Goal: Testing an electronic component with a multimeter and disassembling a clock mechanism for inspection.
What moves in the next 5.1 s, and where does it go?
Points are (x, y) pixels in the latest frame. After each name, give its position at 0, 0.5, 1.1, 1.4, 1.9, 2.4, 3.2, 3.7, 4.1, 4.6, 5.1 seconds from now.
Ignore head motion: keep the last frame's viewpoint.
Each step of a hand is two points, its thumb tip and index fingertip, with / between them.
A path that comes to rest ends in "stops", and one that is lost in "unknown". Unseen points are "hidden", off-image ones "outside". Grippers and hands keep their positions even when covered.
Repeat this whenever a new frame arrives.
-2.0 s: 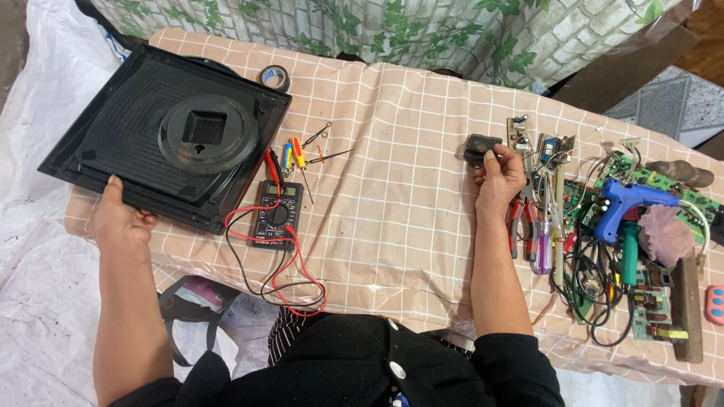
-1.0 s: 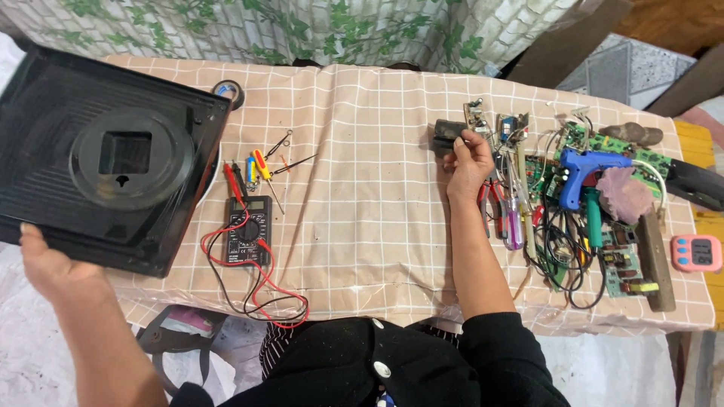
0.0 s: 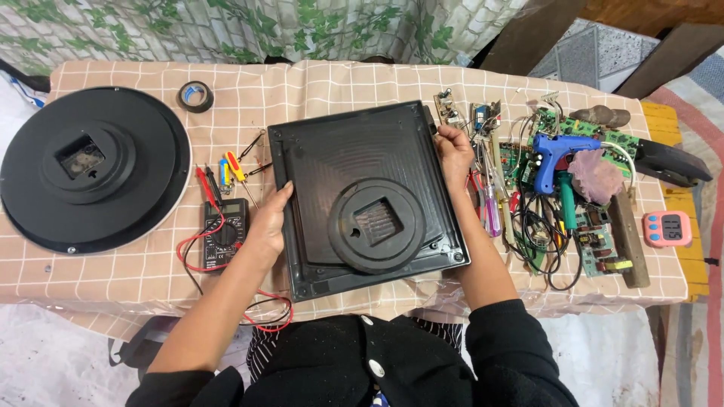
square black clock body: (364, 198) (350, 203) (358, 200) (362, 192) stops
round black cover with square opening: (378, 224) (365, 228) (372, 226) (373, 218) (373, 216) (373, 216) (357, 179) (368, 167) (368, 180) stops
small black clock movement: (432, 128) (421, 123) (442, 123) (442, 128) (435, 137) (443, 148) (445, 150) (449, 149) (448, 149) (448, 153) (431, 153)
left hand: (292, 185)/(292, 182) (278, 197)/(276, 190) (281, 187)/(280, 182) (299, 169)/(296, 164) (313, 171)/(287, 165) (358, 210)/(326, 162) (353, 233)/(340, 200) (362, 215)/(358, 180) (356, 227)/(359, 192) (358, 227)/(357, 187) (366, 220)/(353, 165)
right hand: (441, 137)/(442, 127) (427, 126)/(431, 130) (460, 128)/(453, 129) (459, 134)/(454, 136) (454, 139)/(452, 143) (461, 137)/(457, 137) (464, 138)/(458, 140) (471, 138)/(463, 139) (469, 137)/(464, 139) (467, 138)/(462, 134) (451, 147)/(454, 147)

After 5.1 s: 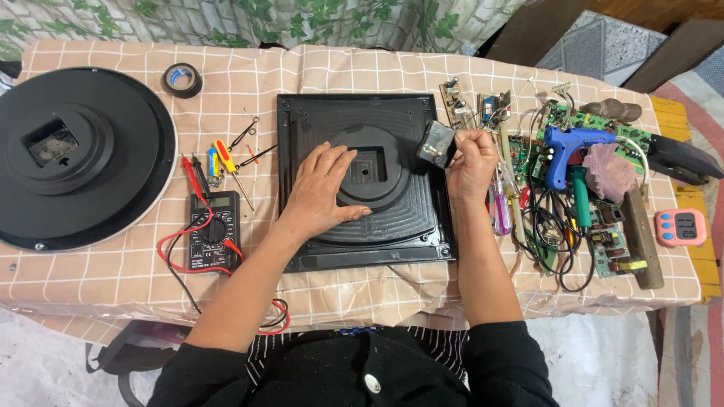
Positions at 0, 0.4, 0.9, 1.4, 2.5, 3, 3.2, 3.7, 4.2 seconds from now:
small black clock movement: (437, 144) (404, 155) (363, 156) (353, 168) (372, 161) (368, 164) stops
left hand: (367, 215)/(354, 155) (368, 220)/(354, 157) (343, 175)/(345, 168) (334, 168)/(341, 173) (345, 181)/(339, 144) (346, 184)/(345, 148) (345, 184)/(347, 151) stops
right hand: (459, 137)/(462, 137) (422, 141)/(427, 131) (380, 157)/(380, 148) (367, 177)/(361, 151) (377, 188)/(372, 142) (376, 191)/(368, 147) (376, 190)/(369, 147) (378, 179)/(372, 144) (370, 183)/(370, 151)

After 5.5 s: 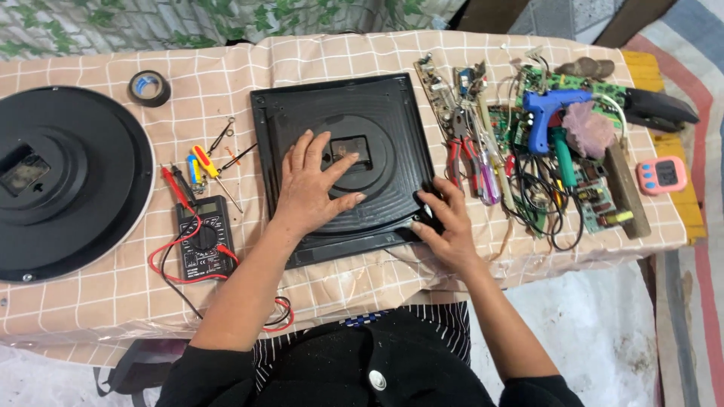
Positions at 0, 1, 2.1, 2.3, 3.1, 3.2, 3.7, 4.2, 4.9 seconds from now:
left hand: (361, 196)/(353, 157) (363, 204)/(354, 156) (364, 204)/(352, 152) (365, 205)/(349, 150) (365, 204)/(349, 151) (365, 203)/(349, 151) (364, 204)/(350, 150) (366, 203)/(350, 149) (367, 201)/(349, 143)

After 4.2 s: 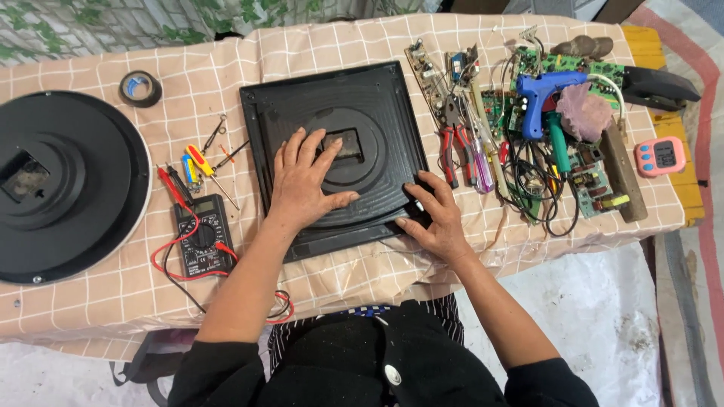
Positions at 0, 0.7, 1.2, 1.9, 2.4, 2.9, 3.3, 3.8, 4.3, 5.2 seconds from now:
red AA battery: (503, 151) (503, 151) (503, 151) (505, 151) (502, 153) (508, 148) (514, 135) (394, 140) (331, 154) (330, 159)
right hand: (397, 219)/(408, 186) (399, 221)/(409, 182) (399, 220)/(409, 181) (513, 155)/(514, 144) (503, 164)/(506, 139) (502, 163)/(510, 142) (515, 129)/(526, 118) (408, 129)/(411, 120) (344, 151)/(344, 142) (336, 166)/(341, 152)

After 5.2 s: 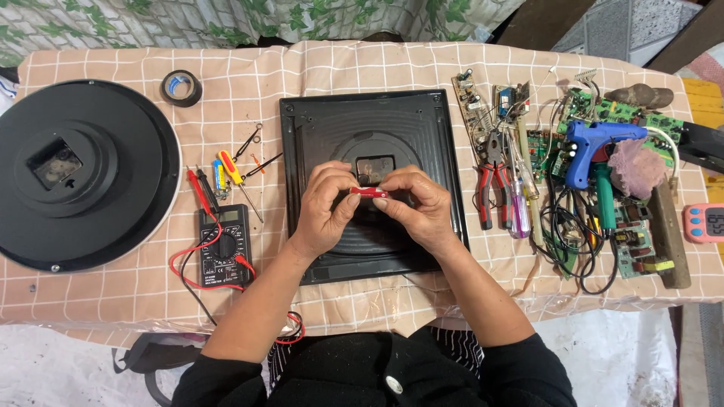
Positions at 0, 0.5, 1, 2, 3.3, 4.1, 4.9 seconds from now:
red AA battery: (369, 192) (367, 201) (361, 210) (352, 189) (363, 194) (354, 200) (359, 205)
pink cloth: (637, 167) (637, 167) (637, 167) (637, 167) (416, 228) (385, 239) (391, 237)
left hand: (359, 193)/(358, 189) (369, 209)/(364, 196) (360, 212)/(351, 202) (330, 174)/(340, 175) (363, 200)/(360, 182) (365, 206)/(362, 199) (362, 206)/(359, 190)
right hand: (374, 201)/(382, 187) (379, 199)/(381, 194) (371, 210)/(370, 209) (571, 156)/(574, 156) (396, 200)/(387, 186) (364, 197)/(368, 194) (373, 198)/(369, 187)

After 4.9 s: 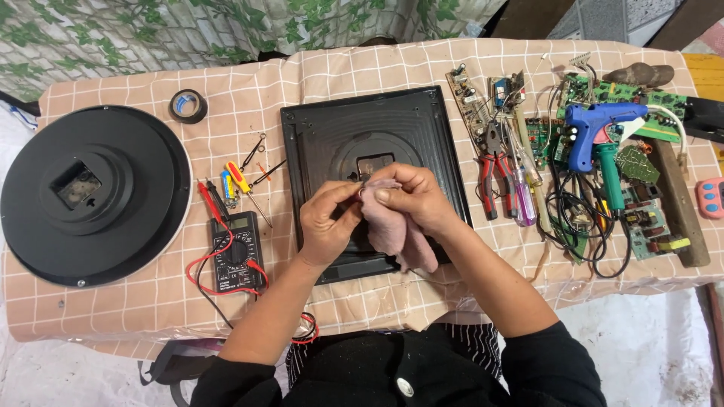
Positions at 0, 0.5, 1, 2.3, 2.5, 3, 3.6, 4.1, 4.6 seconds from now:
pink cloth: (395, 228) (387, 234) (405, 217) (379, 222) (379, 224) (379, 225) (394, 212) (627, 145) (632, 166)
left hand: (365, 200)/(360, 184) (367, 198)/(361, 192) (355, 187)/(357, 178) (342, 179)/(344, 171) (342, 179)/(342, 173) (343, 179)/(343, 175) (347, 182)/(346, 176) (341, 175)/(341, 171) (362, 189)/(341, 152)
right hand: (375, 192)/(371, 182) (366, 192)/(371, 191) (392, 172)/(393, 171) (355, 197)/(354, 186) (354, 197)/(356, 189) (354, 196)/(357, 195) (382, 164)/(383, 163) (655, 91)/(662, 93) (530, 118)/(553, 99)

